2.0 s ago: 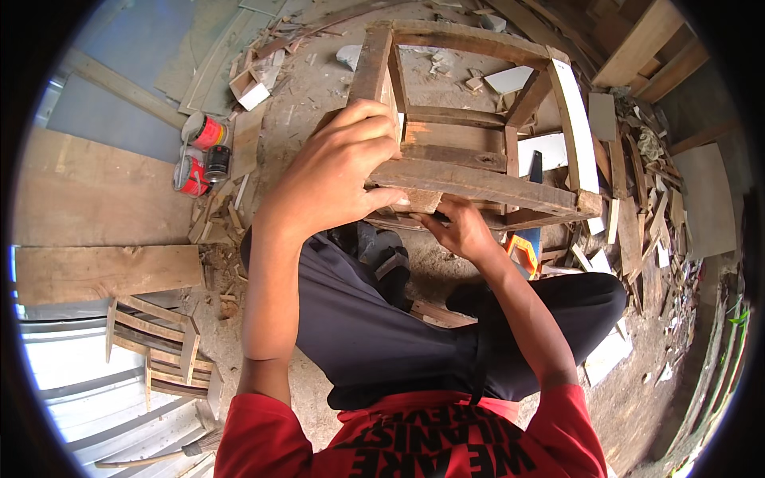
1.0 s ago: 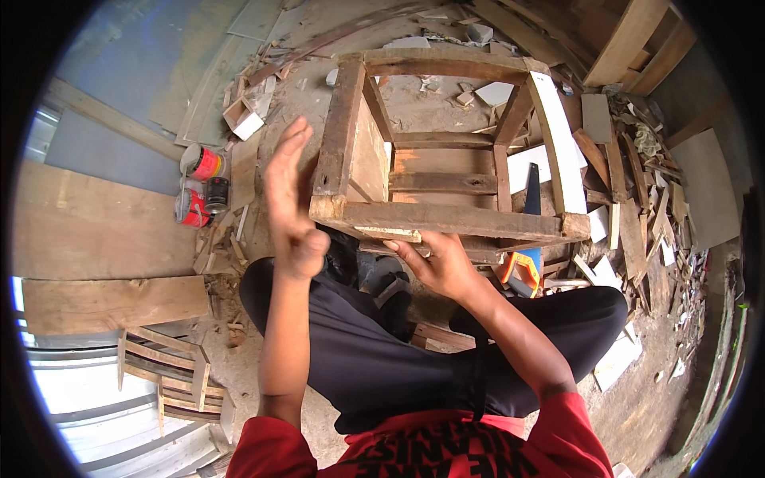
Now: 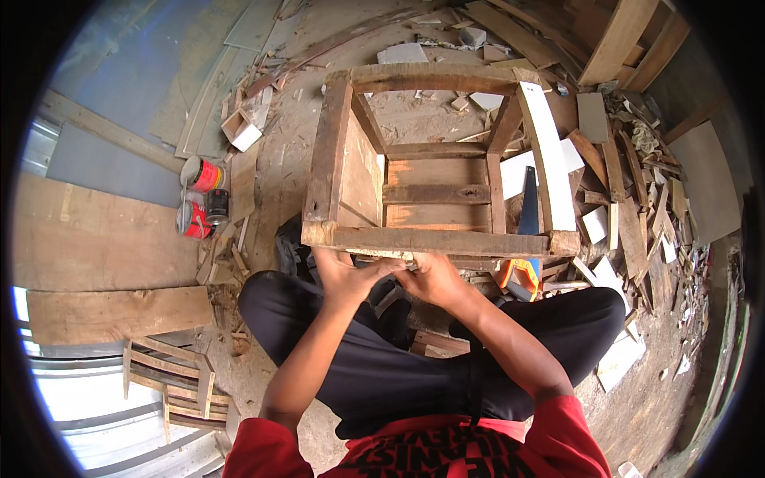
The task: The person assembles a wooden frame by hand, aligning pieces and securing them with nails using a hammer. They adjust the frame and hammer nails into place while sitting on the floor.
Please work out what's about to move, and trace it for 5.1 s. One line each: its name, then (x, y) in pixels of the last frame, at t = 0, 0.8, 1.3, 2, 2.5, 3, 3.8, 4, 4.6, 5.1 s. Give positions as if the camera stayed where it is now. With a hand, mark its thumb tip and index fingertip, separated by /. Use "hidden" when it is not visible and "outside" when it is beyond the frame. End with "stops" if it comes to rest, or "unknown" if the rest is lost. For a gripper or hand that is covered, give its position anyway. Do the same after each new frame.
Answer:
wooden chair frame with white slat: (438, 167) (436, 165) (436, 162) (439, 165) (439, 165) (439, 178) (454, 180) (438, 182) (432, 168) (435, 169)
short light wooden plank: (380, 255) (385, 250) (433, 205) (471, 203) (500, 202) (494, 212) (498, 218) (493, 221) (431, 202) (439, 225)
left hand: (397, 261)/(338, 212) (414, 262)/(304, 237) (458, 238)/(436, 195) (512, 232)/(510, 164) (505, 240)/(493, 160) (499, 250)/(497, 169) (497, 226)/(495, 178) (493, 220)/(492, 180) (428, 213)/(417, 193) (421, 242)/(420, 226)
right hand: (391, 268)/(385, 252) (408, 270)/(407, 255) (443, 251)/(448, 218) (544, 226)/(550, 202) (511, 236)/(517, 182) (516, 250)/(508, 194) (514, 271)/(534, 186) (502, 279)/(509, 197) (509, 272)/(518, 197) (506, 305)/(519, 272)

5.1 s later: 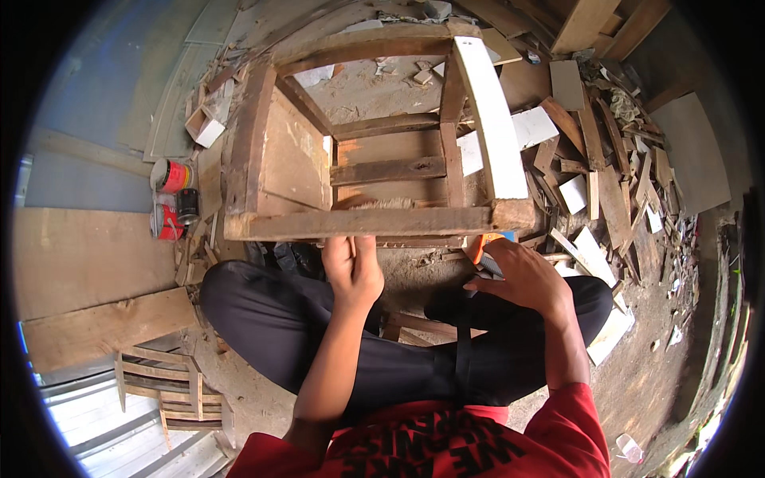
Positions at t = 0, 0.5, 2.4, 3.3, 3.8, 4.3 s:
short light wooden plank: (382, 206) (364, 232) (349, 226) (349, 220) (356, 226) (374, 233)
left hand: (364, 226)/(363, 208) (332, 219)/(332, 195) (316, 239)/(315, 205) (293, 244)/(296, 209) (330, 270)/(287, 248) (364, 266)/(339, 225)
right hand: (472, 286)/(485, 249) (387, 265)/(412, 218) (366, 239)/(358, 211) (357, 235)/(349, 209) (366, 240)/(357, 215) (388, 244)/(389, 221)

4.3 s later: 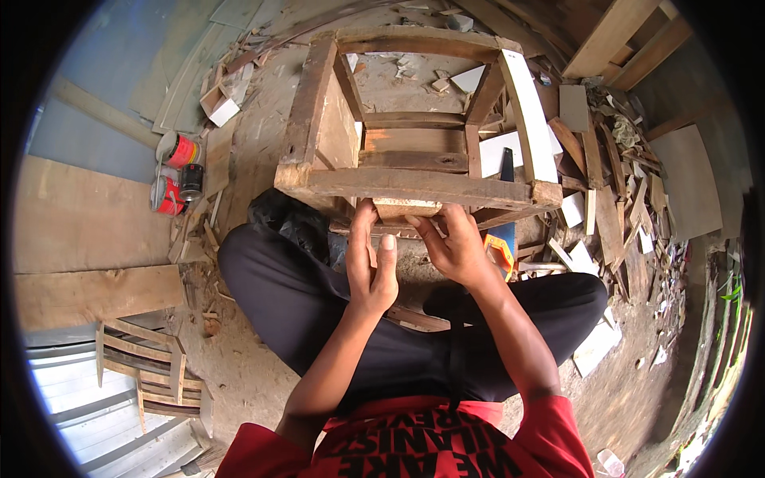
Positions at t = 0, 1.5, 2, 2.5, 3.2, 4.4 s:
short light wooden plank: (406, 210) (391, 213) (401, 213) (404, 208) (406, 203) (417, 204)
left hand: (397, 238)/(375, 198) (405, 220)/(399, 208) (418, 226)/(407, 199) (439, 218)/(438, 204) (440, 218)/(439, 203) (448, 214)/(444, 195)
right hand: (415, 224)/(420, 201) (473, 217)/(490, 190) (473, 217)/(490, 190) (474, 214)/(491, 188) (476, 213)/(491, 189) (480, 211)/(493, 187)

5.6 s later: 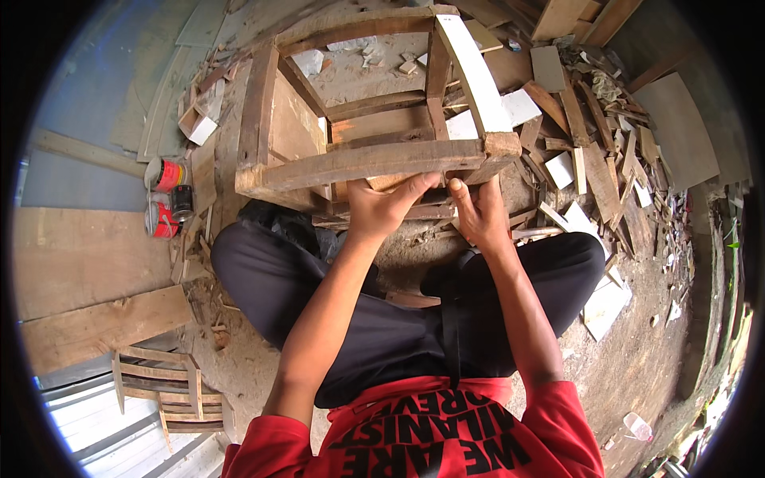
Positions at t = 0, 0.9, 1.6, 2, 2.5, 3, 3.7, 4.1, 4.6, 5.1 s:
short light wooden plank: (400, 182) (417, 179) (421, 178) (437, 179) (436, 180) (437, 181) (435, 175) (433, 175) (433, 174) (440, 173)
left hand: (436, 176)/(428, 157) (453, 180)/(447, 158) (462, 181)/(453, 155) (471, 187)/(467, 161) (471, 185)/(466, 161) (472, 182)/(464, 157) (473, 177)/(467, 155) (471, 176)/(464, 154) (473, 178)/(459, 146) (477, 174)/(473, 149)
right hand: (449, 181)/(462, 153) (476, 180)/(468, 148) (477, 175)/(470, 147) (478, 176)/(472, 151) (478, 174)/(471, 152) (479, 177)/(472, 152) (470, 179)/(475, 147) (427, 217)/(481, 156) (403, 213)/(486, 165) (406, 202)/(486, 163)

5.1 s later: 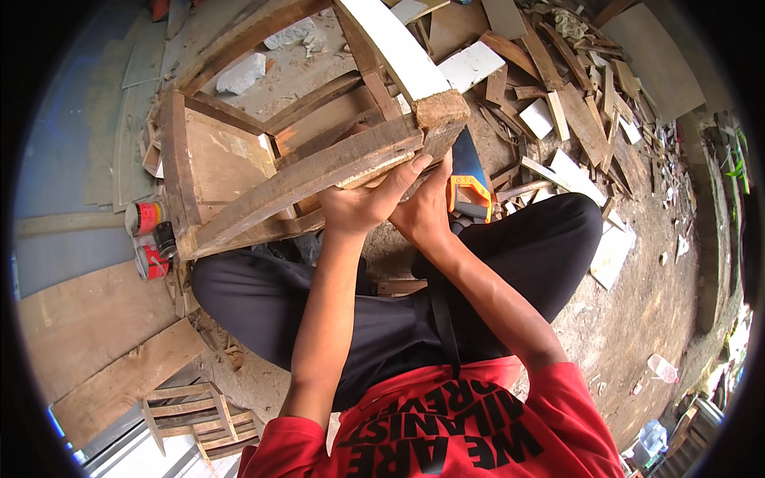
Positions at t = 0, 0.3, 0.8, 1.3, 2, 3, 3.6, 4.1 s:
short light wooden plank: (377, 170) (372, 176) (379, 174) (385, 169) stops
left hand: (421, 160)/(409, 132) (418, 160)/(407, 134) (423, 157)/(406, 139) (432, 157)/(404, 129) (437, 151)/(415, 133) (408, 188)/(401, 160) (402, 184)/(397, 173) (396, 193)/(392, 174)
right hand: (367, 196)/(443, 135) (370, 198)/(441, 136) (370, 196)/(439, 135) (371, 196)/(436, 135) (375, 191)/(438, 137) (391, 197)/(443, 134) (396, 194)/(444, 132) (399, 192)/(443, 132)

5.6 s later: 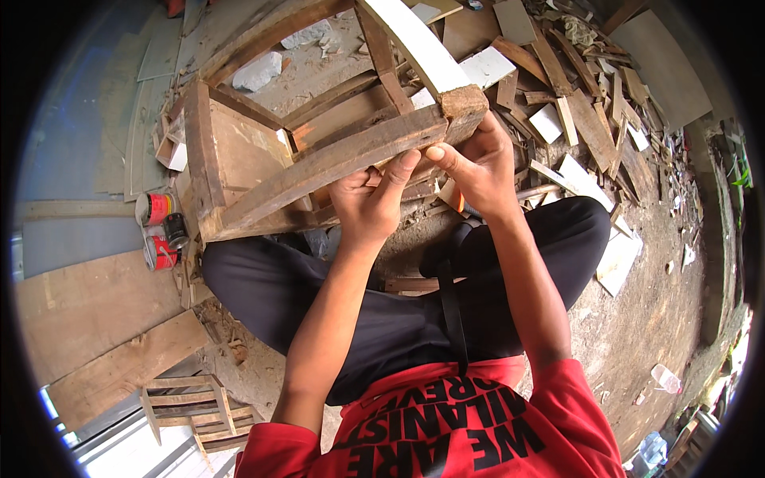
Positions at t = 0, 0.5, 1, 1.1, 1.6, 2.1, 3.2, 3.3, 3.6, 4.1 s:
short light wooden plank: (400, 161) (397, 155) (398, 154) (396, 155) (403, 157) (411, 160) (436, 163) stops
left hand: (411, 156)/(408, 131) (412, 148)/(406, 128) (415, 150)/(409, 129) (415, 149)/(409, 128) (419, 151)/(416, 132) (423, 150)/(419, 133) (217, 260)/(238, 267) (231, 256)/(247, 261) (279, 238)/(279, 242) (289, 235)/(286, 236)
right hand: (424, 151)/(435, 103) (423, 144)/(433, 100) (430, 142)/(434, 102) (430, 142)/(434, 101) (433, 143)/(439, 104) (449, 142)/(443, 109) (489, 173)/(477, 183) (476, 187)/(466, 205) (338, 275)/(350, 269) (356, 260)/(361, 250)

